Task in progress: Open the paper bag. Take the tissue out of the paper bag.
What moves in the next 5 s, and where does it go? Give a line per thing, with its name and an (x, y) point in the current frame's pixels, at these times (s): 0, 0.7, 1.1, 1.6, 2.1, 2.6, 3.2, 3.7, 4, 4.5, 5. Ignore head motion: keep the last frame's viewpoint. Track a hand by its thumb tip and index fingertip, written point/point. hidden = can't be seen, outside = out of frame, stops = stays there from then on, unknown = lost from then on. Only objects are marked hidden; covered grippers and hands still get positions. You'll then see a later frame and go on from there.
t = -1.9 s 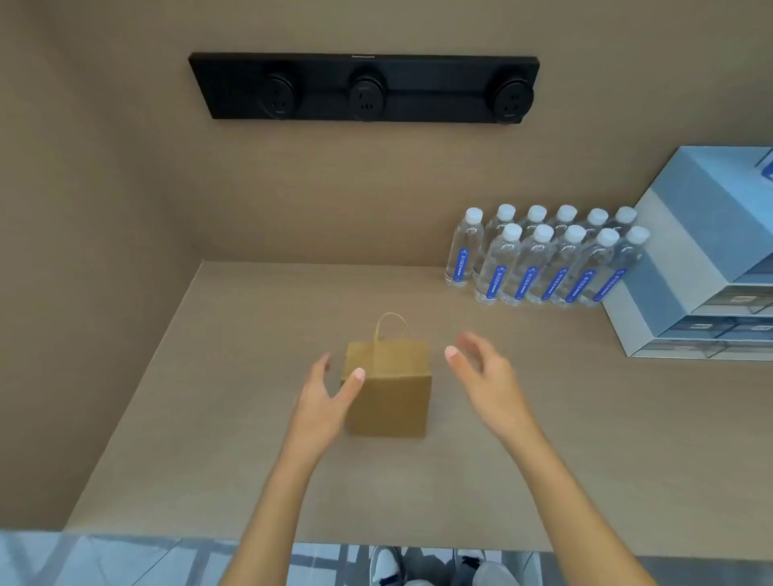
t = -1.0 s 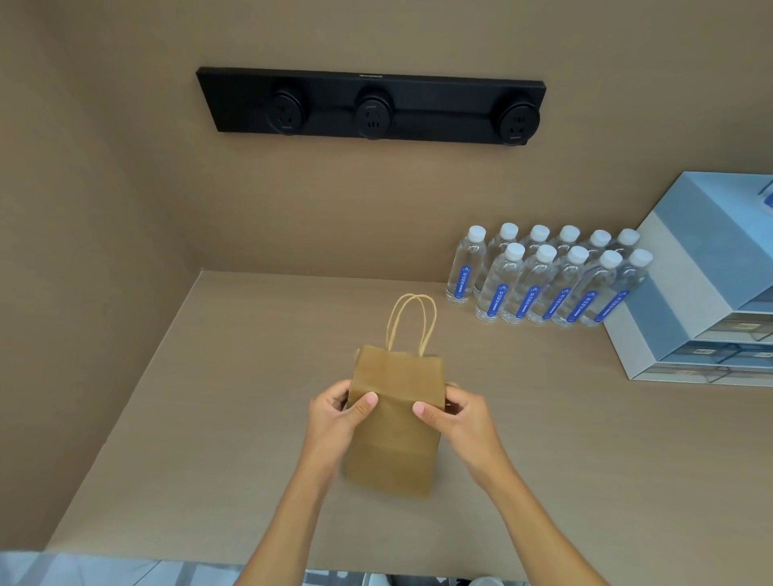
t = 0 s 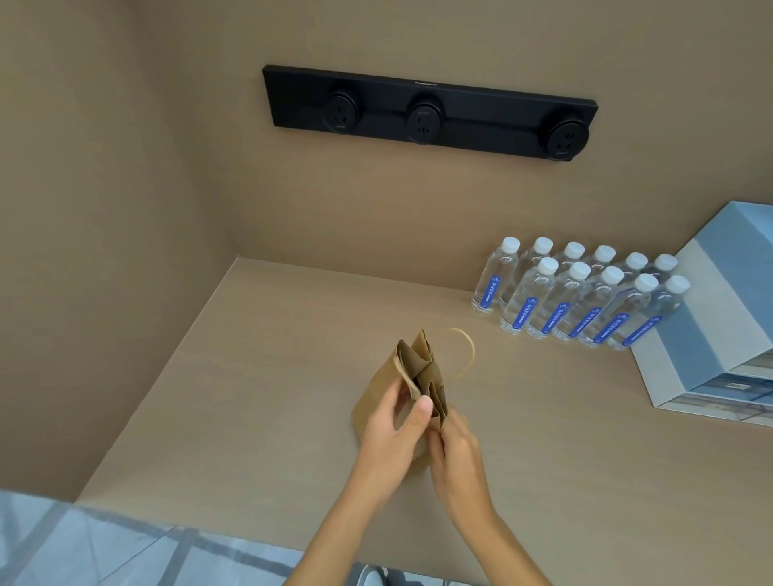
brown paper bag: (396, 396) (398, 432) (390, 429) (394, 426) (397, 443) (394, 457) (404, 470) (398, 454) (407, 478) stops
white tissue: hidden hidden (383, 439) (383, 439) (383, 439) (383, 439) (371, 464) (385, 389) (429, 365) (447, 408) (488, 411)
left hand: (432, 401)/(426, 375) (374, 413)/(378, 432) (325, 387)/(315, 400) (356, 363)/(354, 370) (357, 415)/(367, 408) (340, 448)/(355, 406) (336, 460)/(359, 409) (352, 430)/(375, 390) (383, 405)/(396, 357) (414, 372)/(414, 356) (420, 373)/(420, 375)
right hand: (426, 427)/(408, 402) (416, 398)/(416, 363) (444, 427)/(447, 371) (422, 460)/(415, 405) (426, 420)/(438, 431) (447, 447)/(432, 437) (419, 494)/(422, 491) (428, 394)/(405, 353) (445, 338)/(426, 302) (470, 376)/(434, 348) (444, 365)/(447, 374)

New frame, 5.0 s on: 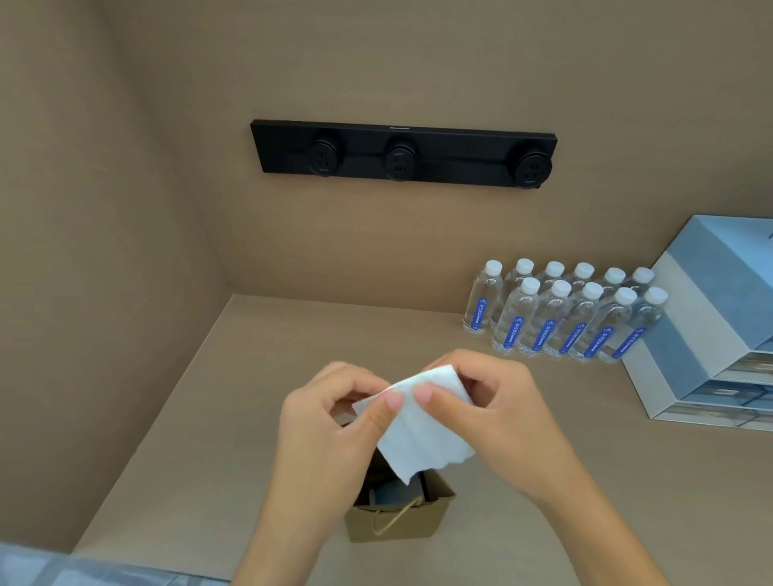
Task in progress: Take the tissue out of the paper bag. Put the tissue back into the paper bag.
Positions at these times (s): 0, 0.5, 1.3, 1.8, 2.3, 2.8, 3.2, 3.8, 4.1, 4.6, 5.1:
brown paper bag: (397, 507) (397, 507) (390, 480) (389, 483) (401, 491) (415, 486) (414, 484) (410, 465) (414, 477) (412, 478) (418, 466)
white tissue: (419, 423) (419, 419) (376, 460) hidden hidden hidden hidden hidden hidden hidden hidden
blue and white paper cup: (396, 493) (396, 493) (396, 493) (403, 498) (409, 502) (413, 505) (399, 508) (400, 487) (404, 490) (406, 478) (406, 478)
left hand: (399, 397)/(398, 399) (323, 426)/(338, 424) (357, 518)/(367, 458) (358, 520)/(365, 440) (373, 520)/(369, 441) (382, 520)/(373, 446) (383, 518)/(381, 443) (381, 510)/(376, 434) (385, 508)/(369, 435) (385, 507)/(376, 430) (387, 493)/(374, 420)
right hand: (420, 387)/(425, 396) (433, 412)/(422, 396) (386, 471)/(393, 490) (366, 486)/(361, 491) (380, 503)/(377, 499) (419, 497)/(420, 501) (410, 506)/(406, 506) (441, 485)/(442, 485) (444, 504)/(457, 511) (404, 516)/(404, 523) (446, 488)/(456, 484)

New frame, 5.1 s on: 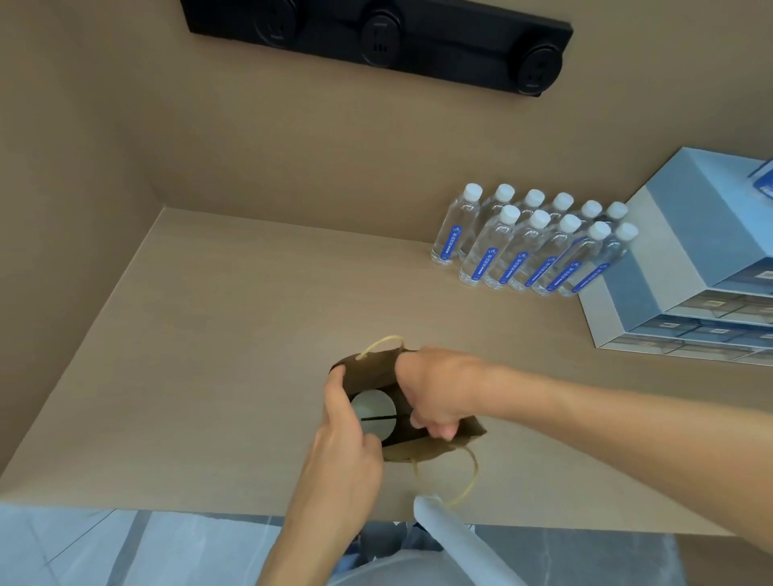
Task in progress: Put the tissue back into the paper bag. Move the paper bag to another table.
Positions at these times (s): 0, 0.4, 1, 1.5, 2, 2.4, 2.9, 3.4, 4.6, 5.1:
brown paper bag: (402, 408) (399, 396) (402, 394) (402, 391) (399, 396) (406, 405) (407, 418) (394, 425) outside outside
thin black straw: (380, 418) (415, 407) (415, 407) (415, 407) (415, 407) (415, 407) hidden hidden hidden hidden
left hand: (359, 430)/(345, 356) (357, 428)/(355, 355) (358, 430)/(356, 356) (361, 423)/(359, 351) (359, 388)/(363, 335) (363, 352)/(389, 352) (392, 412)/(380, 395) (380, 418)/(381, 397) outside outside
right hand: (421, 422)/(432, 419) (435, 403)/(426, 402) (418, 412)/(406, 400) (419, 410)/(406, 400) (486, 341)/(466, 350) (470, 360)/(447, 350) (440, 410)/(440, 379) (421, 414)/(422, 393) outside outside

